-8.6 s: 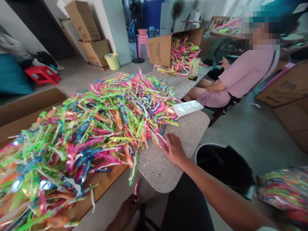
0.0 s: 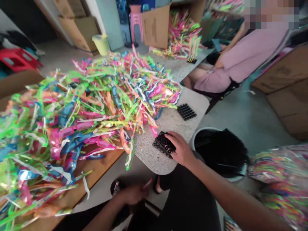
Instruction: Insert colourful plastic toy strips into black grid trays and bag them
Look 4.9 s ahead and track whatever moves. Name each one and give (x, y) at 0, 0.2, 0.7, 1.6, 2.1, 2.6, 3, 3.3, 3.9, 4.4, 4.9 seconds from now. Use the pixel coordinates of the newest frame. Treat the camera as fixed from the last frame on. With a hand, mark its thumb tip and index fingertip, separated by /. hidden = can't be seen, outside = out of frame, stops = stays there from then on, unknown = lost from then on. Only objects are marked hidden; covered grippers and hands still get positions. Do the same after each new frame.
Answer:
pink plastic toy glasses: hidden (152, 176) (140, 164) (135, 172) (162, 143) (207, 148) (203, 148) (199, 148) (185, 134) (187, 133) (187, 138)
black grid tray: (163, 146) (166, 145) (160, 147) (155, 151) (158, 159) (157, 154) (157, 155) (159, 155) (161, 156) (160, 155) (161, 152)
black grid tray: (166, 142) (178, 126) (176, 124) stops
right hand: (168, 146)/(165, 135) (177, 126)/(177, 123) (163, 161)/(166, 145) (162, 156)/(168, 162) (165, 170)/(167, 175) (185, 152)/(184, 153) (180, 152)/(179, 151) (178, 152)/(177, 150) (166, 141)/(166, 141) (176, 140)/(177, 146) (175, 142)/(172, 146)

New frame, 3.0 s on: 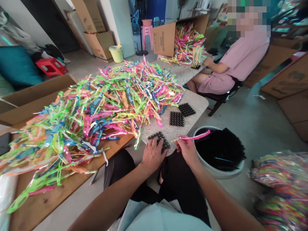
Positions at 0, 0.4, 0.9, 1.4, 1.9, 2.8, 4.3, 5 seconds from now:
pink plastic toy glasses: (196, 137) (193, 136) (181, 124) (185, 124) (185, 129) (190, 126) (160, 123) (170, 118)
black grid tray: (159, 141) (160, 141) (162, 142) (162, 142) (163, 140) (164, 140) stops
left hand: (166, 151)/(163, 140) (161, 152)/(161, 141) (166, 152)/(162, 140) (155, 150)/(161, 142) (156, 147)/(160, 140) (159, 153)/(161, 144) (168, 159)/(165, 143) (167, 159)/(165, 143)
right hand: (177, 137)/(177, 139) (175, 137)/(175, 138) (166, 128)/(166, 130) (174, 129)/(176, 135) (174, 131)/(171, 135) (174, 129)/(173, 132) (158, 132)/(159, 134) (160, 130)/(162, 133)

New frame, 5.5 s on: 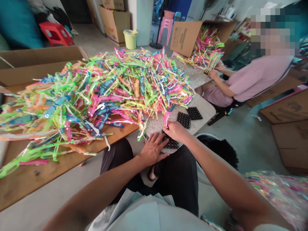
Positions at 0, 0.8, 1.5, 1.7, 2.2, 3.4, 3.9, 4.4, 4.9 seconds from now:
pink plastic toy glasses: (167, 119) (198, 122) (206, 130) (203, 133) (181, 123) (173, 119) (182, 124) (186, 135) (177, 119)
black grid tray: (170, 141) (167, 143) (162, 132) (167, 139) (168, 141) (167, 142) (164, 144) (164, 142) (166, 141)
left hand: (168, 156)/(168, 141) (162, 155)/(166, 147) (159, 137)/(159, 134) (159, 147)/(165, 140) (164, 152)/(166, 143) (165, 153)/(166, 144) (160, 139)/(160, 136) (160, 140)/(162, 138) (161, 150)/(164, 143)
right hand: (164, 128)/(164, 128) (180, 130)/(181, 130) (186, 133)/(185, 134) (182, 134)/(181, 132) (167, 133)/(165, 131) (162, 132)/(162, 132) (166, 134)/(164, 132) (165, 140)/(163, 136) (165, 131)/(165, 131)

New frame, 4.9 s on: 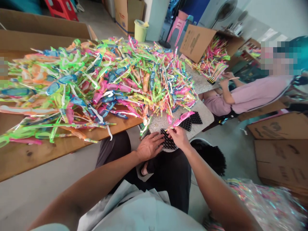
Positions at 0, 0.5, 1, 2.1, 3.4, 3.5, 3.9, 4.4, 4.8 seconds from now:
pink plastic toy glasses: (182, 119) (174, 119) (174, 117) (191, 129) (211, 132) (213, 131) (194, 124) (189, 121) (181, 118)
black grid tray: (168, 139) (168, 140) (168, 139) (166, 137) (172, 131) (171, 131) (170, 137) (169, 139) (167, 139)
left hand: (162, 147)/(165, 141) (163, 148)/(165, 141) (163, 150)/(165, 142) (160, 139)/(160, 132) (167, 132)/(164, 137) (167, 133)/(164, 137) (169, 139)/(165, 149) (164, 142)/(163, 132) (164, 143)/(161, 132)
right hand: (168, 129)/(168, 130) (165, 130)/(164, 129) (165, 129)/(164, 129) (177, 138)/(176, 137) (193, 137)/(189, 139) (193, 137)/(188, 138) (178, 130)/(176, 131) (175, 132)/(173, 133) (168, 129)/(167, 129)

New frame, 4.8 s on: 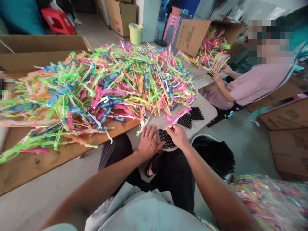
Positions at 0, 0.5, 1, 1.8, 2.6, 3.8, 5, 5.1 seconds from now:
pink plastic toy glasses: (179, 116) (169, 121) (167, 119) (155, 112) (158, 113) (152, 112) (143, 115) (143, 115)
black grid tray: (167, 139) (166, 140) (166, 139) (164, 134) (168, 134) (164, 135) (161, 133) (162, 133)
orange plastic toy glasses: hidden hidden hidden (167, 110) (182, 134) (159, 116) (152, 114) (152, 114)
left hand: (164, 143)/(160, 132) (164, 142)/(161, 133) (161, 140)/(161, 132) (156, 126)/(157, 126) (164, 135)/(165, 125) (158, 125)/(160, 125) (155, 126)/(155, 126) (155, 126)/(155, 125)
right hand: (166, 129)/(166, 129) (163, 130)/(162, 130) (161, 129)/(162, 131) (167, 116)/(171, 115) (190, 135)/(193, 143) (162, 124)/(162, 125) (168, 114)/(169, 116) (165, 115)/(168, 116)

